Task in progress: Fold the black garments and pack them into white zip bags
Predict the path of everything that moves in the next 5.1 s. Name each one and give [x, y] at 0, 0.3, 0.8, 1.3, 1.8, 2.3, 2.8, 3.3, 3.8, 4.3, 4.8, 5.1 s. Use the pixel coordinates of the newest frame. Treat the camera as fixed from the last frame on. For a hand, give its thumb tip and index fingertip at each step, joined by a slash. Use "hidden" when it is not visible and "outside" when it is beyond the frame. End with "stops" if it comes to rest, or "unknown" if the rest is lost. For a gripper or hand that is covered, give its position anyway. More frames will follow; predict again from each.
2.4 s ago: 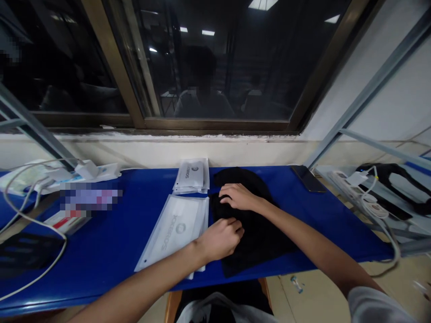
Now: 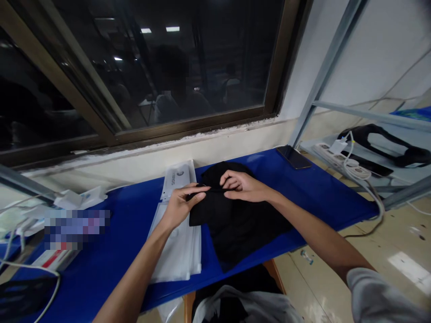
black garment: [211, 207] [215, 201] [219, 205] [222, 192] [226, 199] [235, 176] hidden hidden hidden hidden hidden hidden
white zip bag: [176, 249] [176, 249] [176, 249] [168, 242] [195, 190] [208, 191] [215, 195] [219, 195] [211, 193] [198, 177] [207, 189] [221, 182]
left hand: [208, 195]/[211, 189] [197, 185]/[199, 181] [209, 192]/[204, 188] [185, 231]/[188, 222] [195, 210]/[206, 187] [230, 214]/[242, 186] [213, 193]/[214, 195] [227, 208]/[219, 193] [215, 197]/[211, 189] [172, 175]/[166, 171] [232, 173]/[233, 175] [205, 165]/[205, 168]
right hand: [222, 198]/[219, 188] [212, 196]/[214, 196] [218, 195]/[218, 190] [219, 182]/[216, 180] [228, 192]/[222, 186] [227, 182]/[225, 178] unknown

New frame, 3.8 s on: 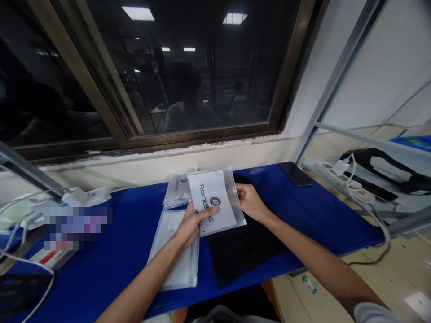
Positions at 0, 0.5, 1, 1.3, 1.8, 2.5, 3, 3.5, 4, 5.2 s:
white zip bag: [216, 202] [205, 186] [212, 198] [226, 192] [233, 173] [179, 184] [183, 189] [181, 186] stops
black garment: [245, 242] [245, 242] [245, 242] [245, 242] [245, 242] [245, 242] [245, 242] [241, 222] [243, 223] [241, 215]
left hand: [218, 207]/[214, 198] [179, 181]/[174, 176] [237, 184]/[237, 186] [212, 174]/[211, 178] [205, 169]/[207, 176] [175, 165]/[169, 162] [196, 178]/[188, 171] [209, 176]/[207, 165] [218, 174]/[224, 175] [228, 191]/[230, 187]
right hand: [224, 201]/[224, 195] [231, 185]/[227, 187] [231, 189]/[228, 194] [248, 172]/[247, 176] [254, 167]/[258, 175] [219, 203]/[219, 204] [248, 178]/[247, 175] [243, 176]/[241, 175] [241, 185]/[238, 165] [252, 190]/[248, 188]

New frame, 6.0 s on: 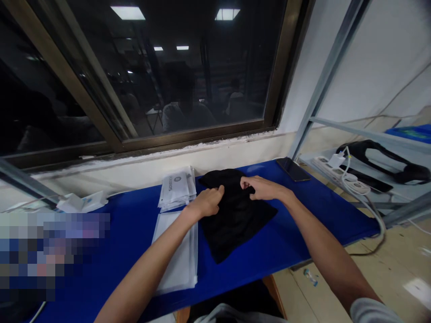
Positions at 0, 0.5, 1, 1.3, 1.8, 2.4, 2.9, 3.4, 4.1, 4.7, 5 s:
black garment: [234, 214] [238, 220] [236, 215] [220, 224] [192, 242] [217, 194] [229, 177] [228, 190] [229, 204] [223, 202] [220, 198]
black garment: hidden hidden hidden [247, 228] [246, 220] [244, 245] stops
left hand: [213, 207]/[223, 195] [207, 199]/[218, 190] [207, 201]/[218, 202] [209, 205]/[215, 212] [187, 213]/[193, 223] [196, 173]/[200, 174] [200, 163]/[202, 162] [204, 184]/[207, 185] [206, 183]/[214, 180] [212, 181]/[215, 182] [195, 170]/[209, 159]
right hand: [254, 196]/[244, 190] [249, 190]/[244, 183] [264, 186]/[261, 185] [234, 198]/[227, 192] [250, 220]/[231, 192] [236, 190]/[229, 183] [254, 163]/[254, 161] [255, 182]/[254, 180] [242, 183]/[236, 182] [236, 189]/[233, 182] [237, 188]/[234, 180]

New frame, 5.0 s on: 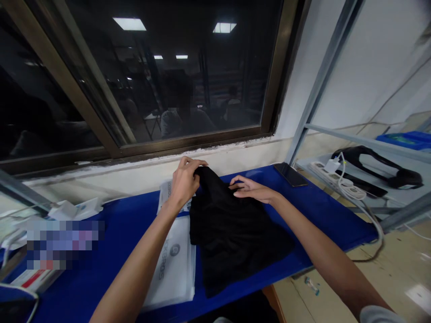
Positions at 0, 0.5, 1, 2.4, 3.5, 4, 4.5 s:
black garment: [219, 205] [229, 203] [216, 176] [237, 229] [236, 225] [238, 230] [234, 218]
left hand: [194, 176]/[208, 165] [212, 243]/[218, 223] [181, 171]/[189, 166] [223, 184]/[218, 180] [226, 185]/[221, 183] [229, 209]/[228, 206] [219, 197]/[224, 192]
right hand: [236, 194]/[233, 185] [243, 197]/[243, 191] [258, 160]/[258, 152] [241, 188]/[245, 185] [249, 183]/[252, 180] [251, 196]/[247, 195] [254, 191]/[251, 191]

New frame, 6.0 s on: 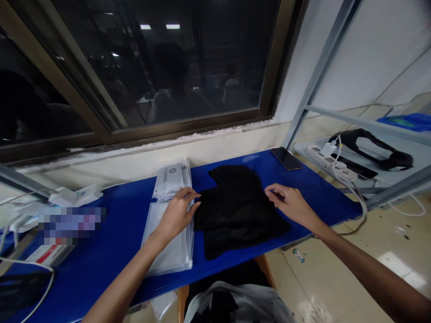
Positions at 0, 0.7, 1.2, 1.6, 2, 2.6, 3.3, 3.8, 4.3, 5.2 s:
black garment: [234, 208] [239, 211] [240, 214] [234, 212] [218, 214] [206, 203] [207, 170] [202, 171] [177, 166] [223, 134]
left hand: [199, 200]/[202, 197] [228, 202]/[232, 198] [235, 210]/[236, 204] [218, 208]/[224, 208] [223, 236]/[227, 230] [209, 213]/[214, 210] [201, 163]/[206, 148] [193, 161]/[198, 153] [179, 150]/[180, 147] [184, 191]/[177, 185]
right hand: [266, 192]/[265, 192] [264, 195]/[258, 190] [254, 204]/[253, 199] [265, 211]/[253, 210] [222, 194]/[213, 203] [195, 188]/[196, 183] [207, 153]/[209, 148] [213, 158]/[222, 154] [210, 148]/[212, 143] [220, 138]/[218, 132]

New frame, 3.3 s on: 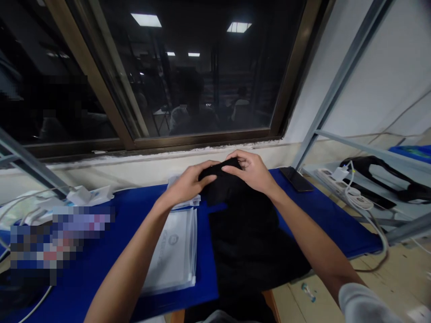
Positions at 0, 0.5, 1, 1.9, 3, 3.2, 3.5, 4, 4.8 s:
black garment: [222, 184] [218, 185] [193, 177] [241, 152] [246, 173] [238, 183] [241, 160] [245, 166] hidden
white zip bag: [171, 250] [171, 250] [171, 250] [171, 250] [213, 167] [198, 177] [215, 163] [219, 173] [240, 177]
left hand: [218, 176]/[222, 163] [210, 174]/[214, 167] [198, 162]/[197, 159] [196, 202]/[189, 195] [212, 175]/[224, 163] [215, 176]/[226, 159] [224, 187]/[237, 166] [218, 165]/[214, 161] [242, 182]/[234, 160]
right hand: [225, 168]/[225, 163] [231, 173]/[238, 170] [228, 164]/[229, 159] [238, 155]/[235, 149] [237, 171]/[236, 168] [232, 181]/[226, 175] [230, 163]/[227, 152] [232, 174]/[230, 148] [240, 159]/[237, 154]

